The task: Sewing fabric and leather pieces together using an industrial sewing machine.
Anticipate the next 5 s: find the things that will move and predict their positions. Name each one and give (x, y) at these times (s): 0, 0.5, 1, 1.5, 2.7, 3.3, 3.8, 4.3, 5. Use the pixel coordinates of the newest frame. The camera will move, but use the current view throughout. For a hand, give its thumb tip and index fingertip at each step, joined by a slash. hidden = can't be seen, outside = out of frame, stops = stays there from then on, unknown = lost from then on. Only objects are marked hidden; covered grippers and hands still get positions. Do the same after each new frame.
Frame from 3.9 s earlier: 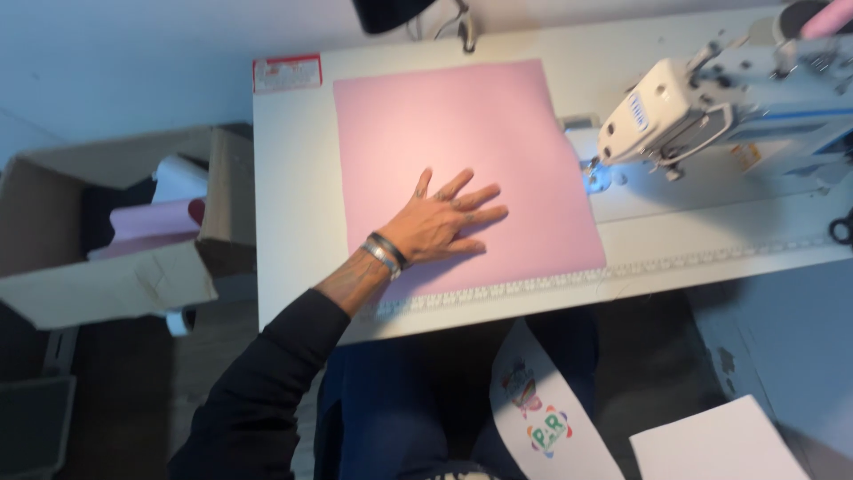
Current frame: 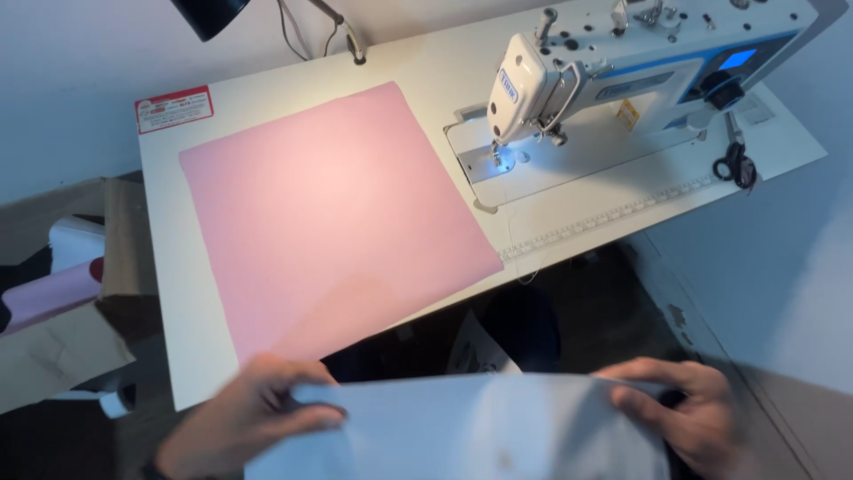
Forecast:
pink square sheet: (333, 220) (333, 220) (333, 220) (333, 220) (407, 167) (397, 159) (422, 143) stops
white fabric panel with black leather end: (460, 429) (333, 275) (397, 217) (418, 216) (418, 234) (420, 237) (420, 210) stops
left hand: (338, 421)/(337, 420) (243, 148)/(241, 132) (381, 59)/(376, 43) (389, 75)/(388, 66) (396, 95)/(391, 85) (399, 118)/(389, 98) (401, 107)/(386, 84) (402, 108)/(387, 94) (410, 106)/(387, 86)
right hand: (608, 393)/(590, 379) (478, 346)/(475, 343) (459, 294)/(452, 284) (501, 297)/(497, 293) (501, 292)/(509, 299) (505, 300)/(517, 305) (505, 270)/(513, 273) (510, 260)/(516, 261) (506, 265)/(506, 269)

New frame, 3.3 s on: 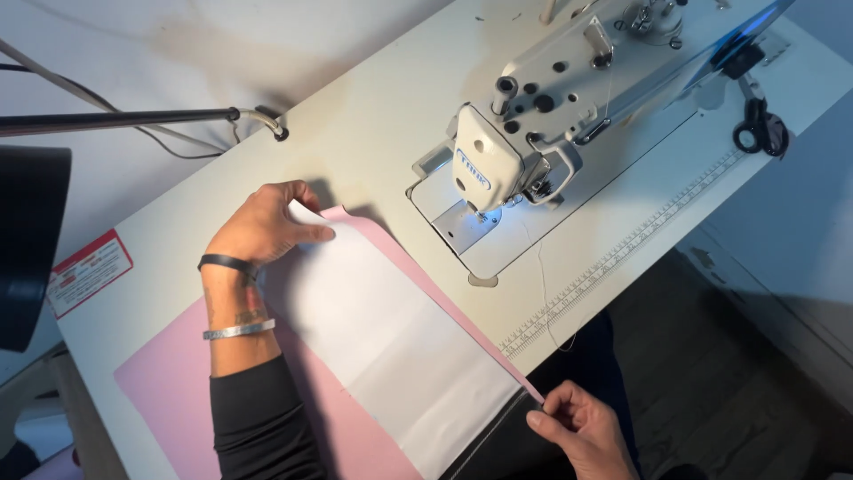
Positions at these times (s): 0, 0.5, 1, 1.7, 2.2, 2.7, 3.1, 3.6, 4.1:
pink square sheet: (320, 400) (326, 387) (333, 388) (328, 381) (331, 380) (336, 374) (338, 371) stops
white fabric panel with black leather end: (407, 367) (397, 350) (402, 348) (405, 347) (407, 348) (409, 343) (407, 340) (410, 341) (415, 341)
left hand: (329, 244)/(309, 214) (327, 224)/(298, 202) (329, 226)/(304, 211) (338, 221)/(301, 203) (345, 218)/(304, 203) (340, 213)/(317, 202) (342, 211)/(321, 199) (342, 210)/(320, 201) (345, 216)/(325, 210)
right hand: (532, 423)/(549, 424) (523, 411)/(534, 412) (525, 404)/(533, 394) (522, 406)/(523, 402) (525, 416)/(521, 406) (525, 407)/(515, 406) (528, 403)/(518, 406) (530, 405)/(523, 415) (531, 400)/(524, 417)

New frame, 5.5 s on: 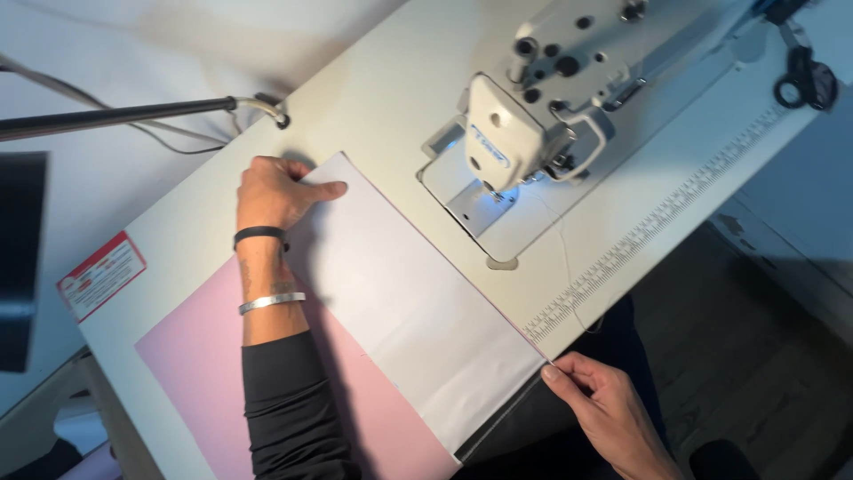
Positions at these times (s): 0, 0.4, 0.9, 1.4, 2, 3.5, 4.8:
pink square sheet: (344, 360) (342, 346) (347, 347) (345, 353) (344, 348) (329, 387) (330, 448)
white fabric panel with black leather end: (424, 327) (423, 320) (427, 321) (424, 319) (423, 320) (440, 355) (429, 356)
left hand: (340, 193)/(311, 193) (346, 190)/(317, 189) (344, 188)/(312, 187) (346, 188)/(314, 187) (342, 190)/(312, 184) (367, 212)/(345, 197) (407, 284)/(393, 278)
right hand: (545, 370)/(543, 386) (545, 373)/(546, 388) (549, 373)/(547, 386) (511, 339)/(526, 342) (470, 298)/(493, 303) (492, 345)/(516, 343) (444, 249)/(413, 260)

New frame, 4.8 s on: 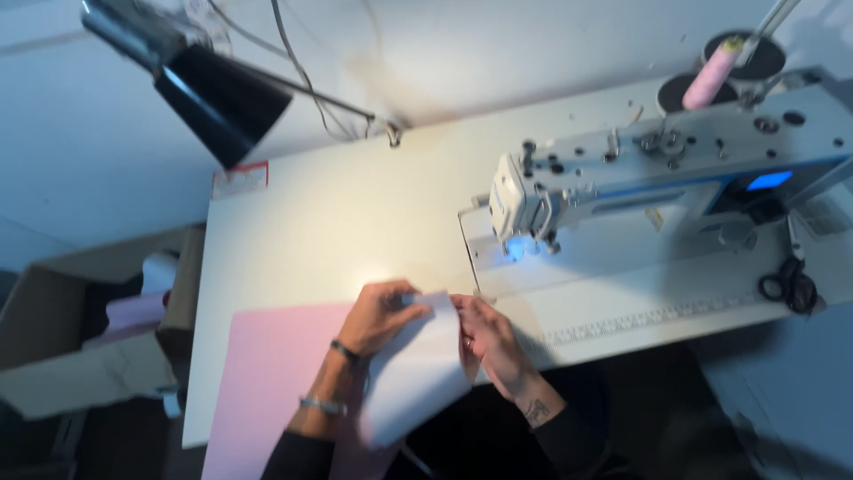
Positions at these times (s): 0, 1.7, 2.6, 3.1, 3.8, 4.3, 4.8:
pink square sheet: (313, 393) hidden (407, 401) (416, 408) (408, 405) (405, 401) (401, 405)
white fabric panel with black leather end: (416, 371) hidden (475, 398) (483, 398) (464, 386) stops
right hand: (466, 297)/(441, 297) (360, 258)/(360, 230) (518, 470)/(519, 437) (555, 472)/(547, 453) (553, 456)/(562, 469) (562, 455)/(559, 464) (555, 453)/(555, 448)

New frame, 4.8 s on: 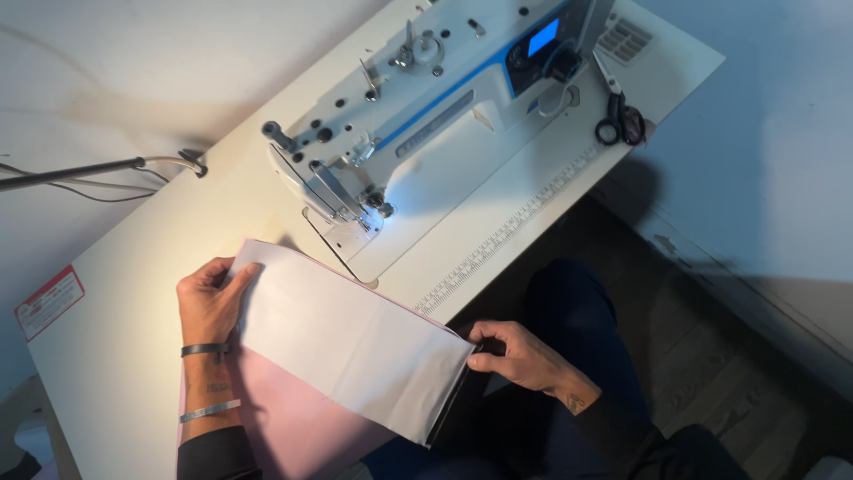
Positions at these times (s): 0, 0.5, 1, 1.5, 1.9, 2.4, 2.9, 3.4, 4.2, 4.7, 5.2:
left hand: (255, 266)/(248, 261) (254, 267)/(247, 262) (255, 267)/(249, 262) (258, 270)/(252, 267) (266, 259)/(258, 253) (263, 255)/(255, 250) (270, 254)/(265, 252) (268, 253)/(261, 244) (275, 248)/(266, 240) stops
right hand: (469, 360)/(470, 353) (457, 366)/(455, 369) (461, 377)/(458, 375) (471, 366)/(468, 370) (477, 361)/(472, 370) (471, 375)/(471, 365) (468, 382)/(461, 367) (478, 378)/(468, 371) (478, 380)/(467, 369) (479, 375)/(470, 368) (474, 383)/(464, 370)

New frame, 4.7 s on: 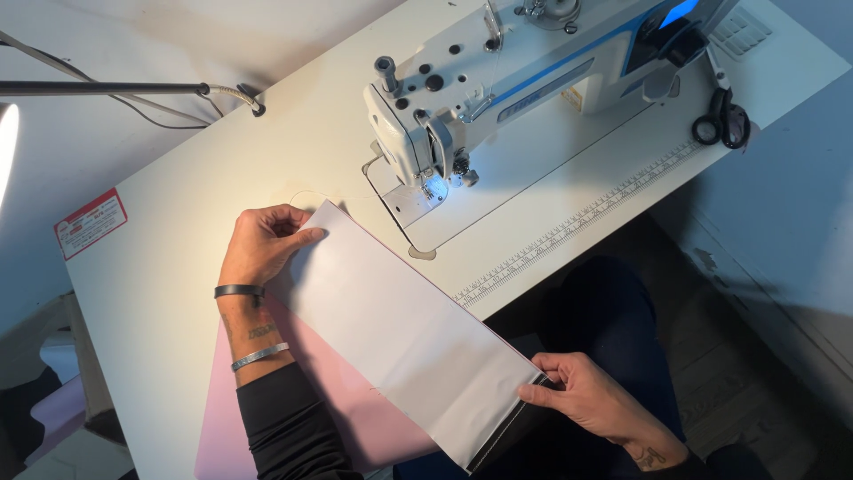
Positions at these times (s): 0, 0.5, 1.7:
right hand: (523, 390)/(510, 381) (518, 397)/(505, 382) (529, 406)/(508, 395)

